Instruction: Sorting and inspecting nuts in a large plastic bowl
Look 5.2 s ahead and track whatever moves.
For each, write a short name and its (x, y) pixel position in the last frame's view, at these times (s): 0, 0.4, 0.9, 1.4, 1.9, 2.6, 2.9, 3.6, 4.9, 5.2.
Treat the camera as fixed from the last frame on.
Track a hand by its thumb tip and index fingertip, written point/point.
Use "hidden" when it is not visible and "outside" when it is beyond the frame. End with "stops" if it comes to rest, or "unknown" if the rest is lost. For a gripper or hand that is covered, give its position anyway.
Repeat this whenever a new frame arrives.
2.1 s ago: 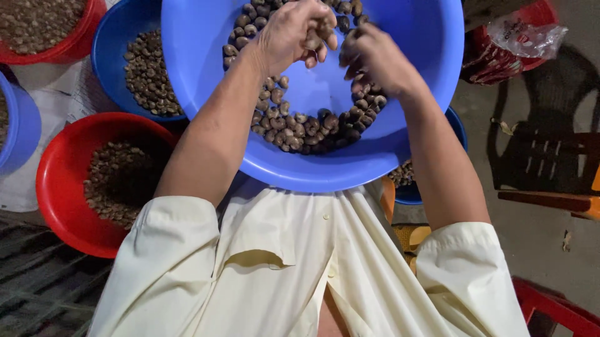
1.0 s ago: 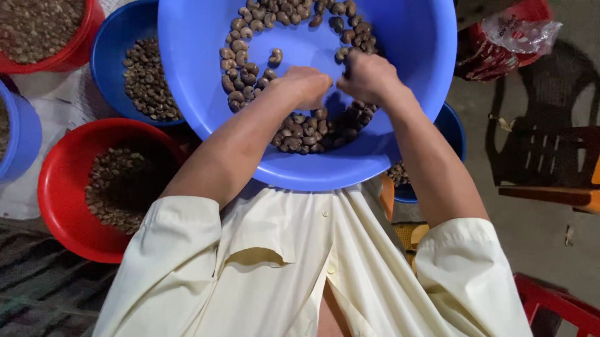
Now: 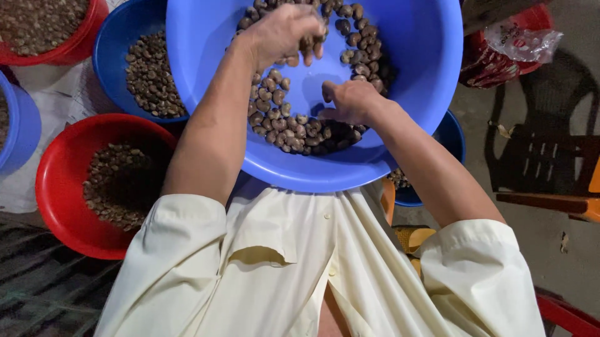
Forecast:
handful of brown cashew nuts: (310, 40) (300, 12) (311, 9) (323, 5) (338, 1) (372, 20) hidden hidden hidden hidden
handful of brown cashew nuts: hidden hidden hidden hidden (354, 55) (389, 42) (466, 50) hidden hidden hidden
left hand: (320, 33)/(322, 39) (304, 26)/(302, 30) (279, 62)/(275, 31) (285, 70)/(284, 63) (366, 9)/(357, 10) (394, 15)/(389, 3) (353, 84)/(356, 74) (318, 83)/(327, 79) (315, 84)/(320, 79) (308, 76)/(312, 68)
right hand: (323, 117)/(332, 95) (326, 120)/(340, 101) (322, 119)/(332, 106) (321, 120)/(325, 101) (363, 29)/(343, 46) (422, 2)/(391, 35) (507, 12)/(474, 20) (444, 123)/(453, 118) (367, 49)/(369, 46) (340, 92)/(352, 68)

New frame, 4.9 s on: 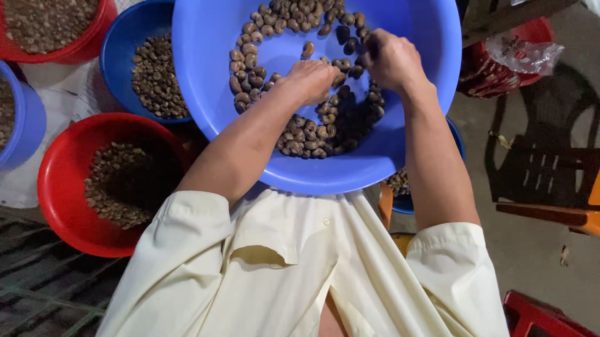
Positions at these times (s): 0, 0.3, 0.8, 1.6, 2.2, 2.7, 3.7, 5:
handful of brown cashew nuts: hidden hidden hidden (305, 37) (310, 44) (312, 42) (315, 38) (323, 25)
handful of brown cashew nuts: (369, 49) hidden hidden hidden hidden (384, 40) (367, 47) (359, 65)
left hand: (318, 88)/(323, 83) (312, 79)/(316, 72) (314, 60)/(321, 55) (310, 14)/(313, 24) (319, 20)/(313, 35) (318, 52)/(310, 48) (327, 19)/(325, 33) (335, 36)/(326, 36)
right hand: (372, 57)/(373, 54) (343, 97)/(355, 74) (347, 85)/(352, 72) (344, 80)/(349, 68) (338, 68)/(349, 52) (395, 8)/(379, 18) (366, 25)/(368, 30) (355, 43)/(349, 57)

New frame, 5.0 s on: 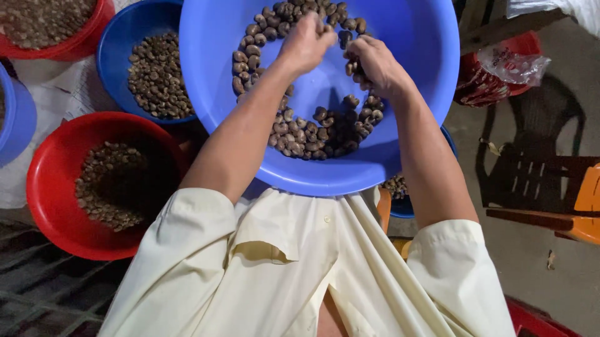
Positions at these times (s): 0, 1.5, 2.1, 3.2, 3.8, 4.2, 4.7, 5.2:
handful of brown cashew nuts: (356, 66) (489, 57) hidden hidden hidden hidden hidden hidden
handful of brown cashew nuts: hidden hidden hidden hidden hidden hidden (388, 56) (368, 72)
left hand: (333, 37)/(324, 38) (339, 99)/(342, 96) (347, 85)/(344, 82) (295, 73)/(291, 71) (284, 95)/(284, 91) (319, 43)/(320, 58) (333, 108)/(337, 106) (321, 124)/(321, 124)
right hand: (353, 44)/(347, 57) (523, 30)/(500, 32) (447, 139)/(451, 139) (321, 108)/(329, 90) (342, 94)/(339, 92) (334, 120)/(347, 116) (401, 24)/(389, 37) (354, 88)/(362, 83)

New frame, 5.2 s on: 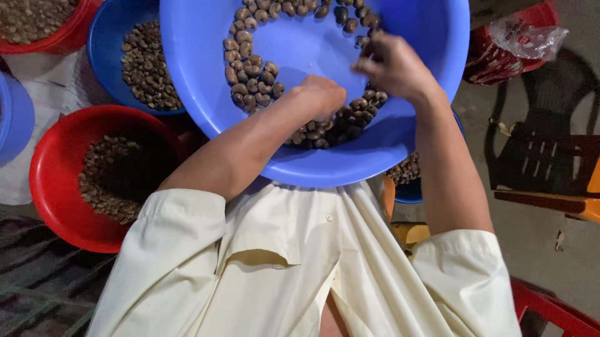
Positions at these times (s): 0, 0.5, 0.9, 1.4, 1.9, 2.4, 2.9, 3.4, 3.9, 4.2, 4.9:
handful of brown cashew nuts: hidden hidden (329, 56) hidden hidden hidden (338, 24) outside (367, 20) hidden hidden
handful of brown cashew nuts: (371, 51) (392, 45) (413, 38) (373, 45) hidden hidden hidden (349, 59) (379, 37) (384, 27) (455, 129)
left hand: (322, 109)/(322, 110) (326, 111)/(323, 109) (347, 45)/(349, 59) (341, 97)/(336, 94) (331, 103)/(329, 90) (331, 78)/(324, 72) (350, 39)/(339, 43) outside/(348, 0) (365, 22)/outside (355, 12)/outside (348, 7)/(357, 6)
right hand: (355, 69)/(365, 64) (348, 102)/(358, 94) (423, 6)/(409, 11) (366, 51)/(371, 44) (368, 88)/(373, 90) (359, 86)/(364, 79) (342, 95)/(349, 75) (360, 20)/(333, 32) outside/(365, 20) outside/(387, 10) (472, 107)/(456, 115)

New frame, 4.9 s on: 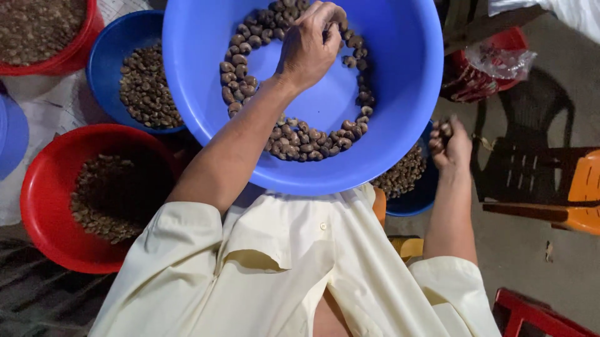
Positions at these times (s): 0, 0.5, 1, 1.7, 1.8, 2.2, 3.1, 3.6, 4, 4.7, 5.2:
handful of brown cashew nuts: hidden hidden hidden hidden hidden hidden hidden (280, 30) (294, 29) (312, 27) (353, 43)
handful of brown cashew nuts: hidden hidden hidden hidden hidden hidden (378, 46) hidden hidden (357, 59) (364, 52)
left hand: (333, 25)/(340, 24) (311, 6)/(314, 4) (299, 28)/(302, 30) (302, 70)/(309, 71) (303, 74)/(312, 72) (309, 85)/(317, 71) (291, 85)/(287, 83) (286, 4)/(293, 24) (304, 64)/(296, 58) (326, 40)/(315, 35) (354, 49)/(368, 22)
right hand: (456, 116)/(443, 123) (473, 81)/(486, 70) (370, 63)/(376, 52) (352, 88)/(356, 76) (358, 83)/(359, 76) (358, 43)/(357, 61) (388, 17)/(382, 31) (371, 68)/(381, 62) (364, 72)/(378, 63) (365, 26)/(350, 52) (375, 11)/(354, 37)

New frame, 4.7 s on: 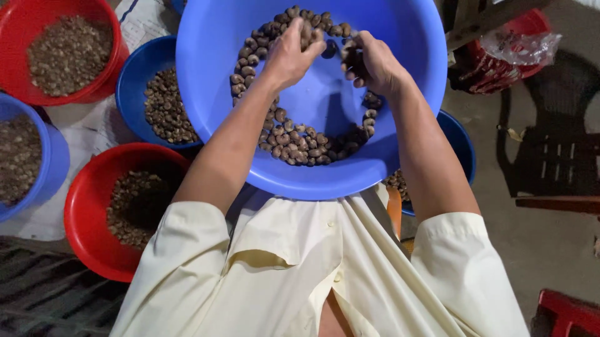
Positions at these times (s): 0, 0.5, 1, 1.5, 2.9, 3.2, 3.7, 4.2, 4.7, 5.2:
handful of brown cashew nuts: (307, 35) (344, 45) hidden hidden hidden hidden hidden hidden hidden hidden
handful of brown cashew nuts: (353, 60) (358, 53) (387, 37) (455, 112) hidden hidden hidden hidden hidden hidden
handful of brown cashew nuts: hidden hidden hidden hidden hidden hidden (305, 107) (324, 70) (317, 71) (310, 73)
left hand: (322, 45)/(312, 42) (347, 51)/(356, 24) (321, 31)/(329, 4) (305, 28)/(304, 32) (293, 90)/(301, 84) (300, 90)/(306, 85) (294, 78)/(296, 68) (281, 64)/(277, 66) (283, 67)/(277, 74) (269, 17)/(284, 29)
right hand: (358, 27)/(346, 54) (364, 12)/(347, 39) (391, 10)/(388, 16) (459, 90)/(457, 96) (353, 109)/(357, 89) (359, 101)/(356, 93) (306, 115)/(309, 99) (315, 79)/(317, 81) (306, 105)/(308, 94) (311, 82)/(318, 64)

